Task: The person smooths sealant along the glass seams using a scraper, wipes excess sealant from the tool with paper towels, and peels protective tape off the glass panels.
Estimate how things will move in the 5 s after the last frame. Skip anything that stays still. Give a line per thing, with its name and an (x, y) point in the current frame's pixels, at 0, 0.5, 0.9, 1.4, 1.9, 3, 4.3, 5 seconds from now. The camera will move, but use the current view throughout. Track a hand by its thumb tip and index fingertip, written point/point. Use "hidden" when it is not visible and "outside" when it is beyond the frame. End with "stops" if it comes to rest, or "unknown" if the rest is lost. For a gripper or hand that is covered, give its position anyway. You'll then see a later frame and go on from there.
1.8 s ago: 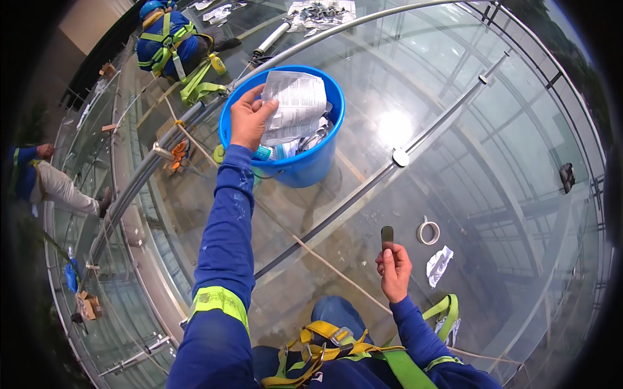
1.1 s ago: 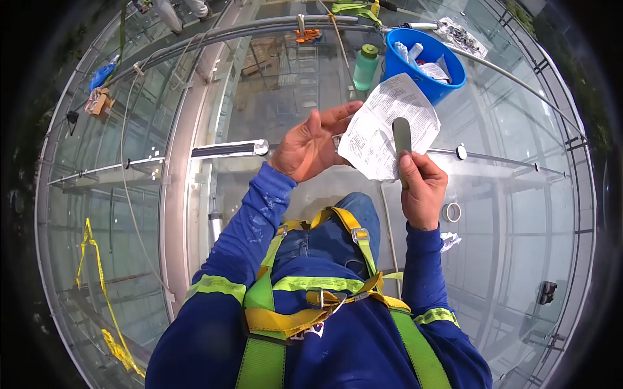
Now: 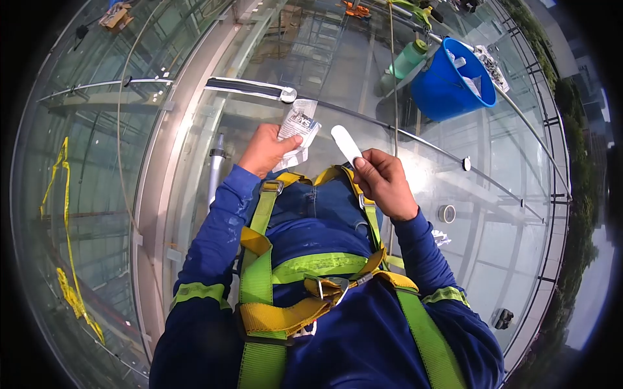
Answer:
printed white paper sheet: (298, 132) (316, 130) (296, 124) (296, 121) (284, 134) (243, 66) (177, 136) (176, 135)
flat round-tipped metal scraper: (347, 146) (329, 152) (310, 125) (304, 133) (298, 140) (255, 81) (203, 69) (207, 78)
left hand: (302, 139)/(303, 138) (315, 134)/(320, 140) (295, 134)/(301, 125) (302, 125)/(302, 127) (286, 129)/(285, 136) (240, 67)/(246, 71) (183, 136)/(179, 138) (182, 135)/(179, 136)
right hand: (358, 162)/(356, 172) (329, 156)/(328, 165) (324, 142)/(319, 127) (304, 141)/(301, 127) (310, 145)/(302, 129) (262, 76)/(258, 89) (209, 63)/(205, 65) (210, 72)/(206, 78)

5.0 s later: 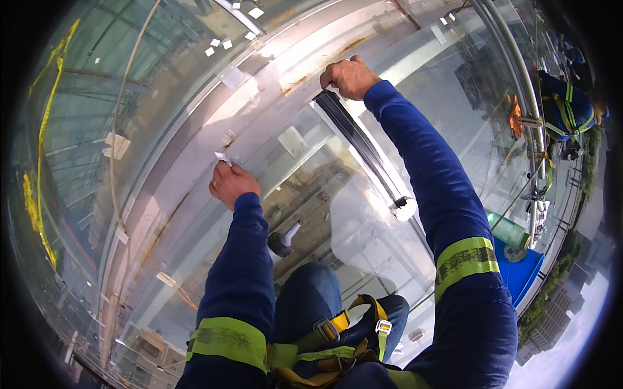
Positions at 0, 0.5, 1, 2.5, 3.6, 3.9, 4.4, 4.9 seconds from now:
flat round-tipped metal scraper: (328, 89) (327, 95) (328, 98) (344, 117) (375, 157) (384, 168) (394, 185) (400, 196)
right hand: (340, 86)/(326, 87) (342, 90)/(335, 89) (347, 97)/(338, 94) (363, 113)/(353, 114) (393, 154)/(381, 155) (399, 165)/(390, 167) (408, 181)/(399, 183) (415, 193)/(408, 193)

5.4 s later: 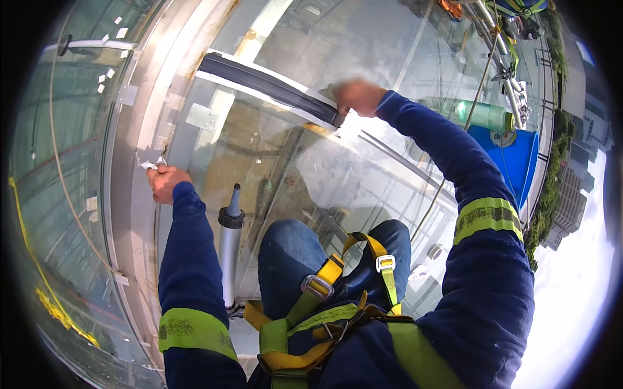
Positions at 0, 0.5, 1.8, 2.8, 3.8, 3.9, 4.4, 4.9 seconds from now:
printed white paper sheet: (153, 164) (153, 164) (153, 164) (423, 343) (460, 354) (461, 349) (470, 354) (465, 343)
flat round-tipped metal scraper: (340, 118) (340, 118) (351, 110) (471, 355) (470, 354) (470, 354) (466, 350) (456, 352)
left hand: (159, 168)/(159, 171) (160, 168)/(159, 171) (160, 168)/(158, 170) (415, 350)/(421, 342) (461, 355)/(462, 348) (462, 351)/(464, 345) (458, 361)/(467, 354) (460, 346)/(461, 344)
right hand: (354, 110)/(345, 112) (350, 105)/(339, 111) (366, 97)/(353, 101) (454, 366)/(460, 355) (462, 357)/(466, 353) (461, 359)/(465, 353) (455, 356)/(461, 352) (452, 354)/(455, 352)

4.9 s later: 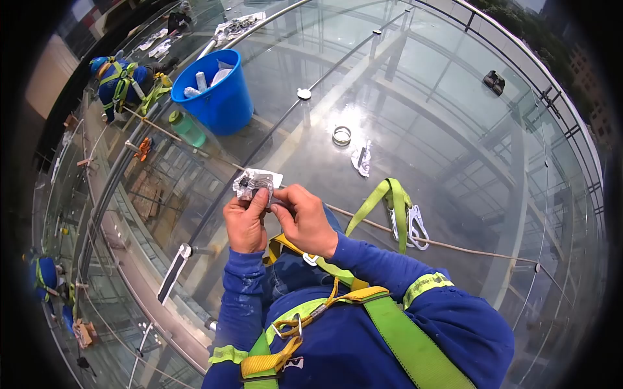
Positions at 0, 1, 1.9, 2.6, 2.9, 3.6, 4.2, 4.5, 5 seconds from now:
printed white paper sheet: (256, 184) (255, 199) (256, 200) (250, 198) (248, 198) (228, 201) (91, 16) hidden hidden
flat round-tipped metal scraper: (273, 197) (275, 198) (271, 210) (267, 199) (266, 203) (244, 201) (258, 210) (270, 165) (362, 157)
left hand: (262, 192)/(263, 188) (262, 205)/(266, 199) (259, 198)/(264, 204) (257, 211)/(265, 209) (249, 201)/(255, 204) (233, 211)/(236, 207) (103, 12)/(105, 13) (206, 46)/(204, 48) (207, 279)/(207, 280)
right hand: (276, 206)/(278, 197) (291, 207)/(291, 202) (282, 218)/(283, 211) (284, 209)/(286, 204) (277, 211)/(279, 207) (262, 207)/(253, 196) (269, 214)/(266, 205) (279, 172)/(280, 165) (366, 160)/(369, 158)

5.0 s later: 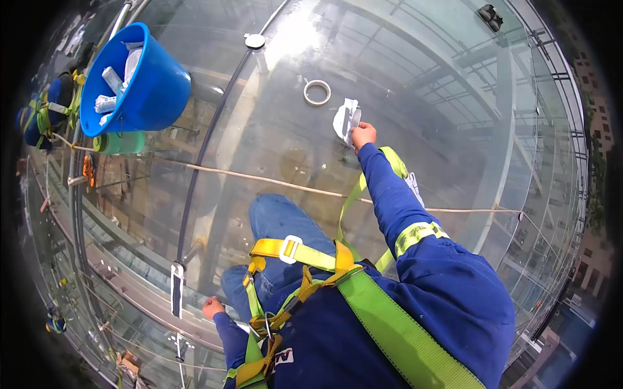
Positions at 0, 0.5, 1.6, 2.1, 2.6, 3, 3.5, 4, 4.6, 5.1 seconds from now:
left hand: (213, 297)/(214, 298) (208, 269)/(205, 268) (241, 274)/(238, 278) (190, 289)/(186, 293) (177, 272)/(179, 274) (178, 268)/(182, 272) (177, 269)/(180, 270) (176, 275)/(178, 277) (179, 269)/(181, 270) (179, 270)/(182, 273)
right hand: (354, 128)/(357, 123) (349, 128)/(355, 122) (340, 163)/(341, 154) (292, 171)/(289, 164) (241, 213)/(238, 208) (240, 216)/(237, 210) unknown

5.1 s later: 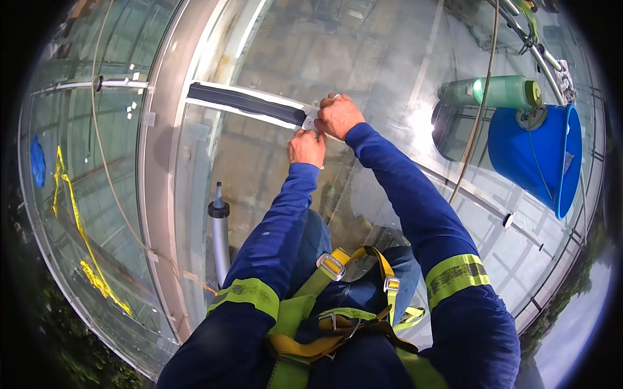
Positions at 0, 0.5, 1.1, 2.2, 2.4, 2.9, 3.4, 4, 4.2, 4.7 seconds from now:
left hand: (321, 136)/(313, 138) (322, 134)/(315, 137) (320, 136)/(315, 137) (315, 135)/(312, 135) (314, 135)/(312, 136) (315, 136)/(312, 136) (307, 136)/(300, 137) (303, 130)/(299, 130) (295, 127)/(293, 125) (272, 114)/(271, 114)
right hand: (322, 122)/(328, 120) (322, 122)/(323, 118) (323, 124)/(328, 121) (323, 115)/(325, 113) (321, 121)/(326, 118) (320, 122)/(320, 116) (320, 119)/(321, 112) (322, 117)/(321, 110) (319, 114)/(320, 104) (292, 107)/(299, 98)

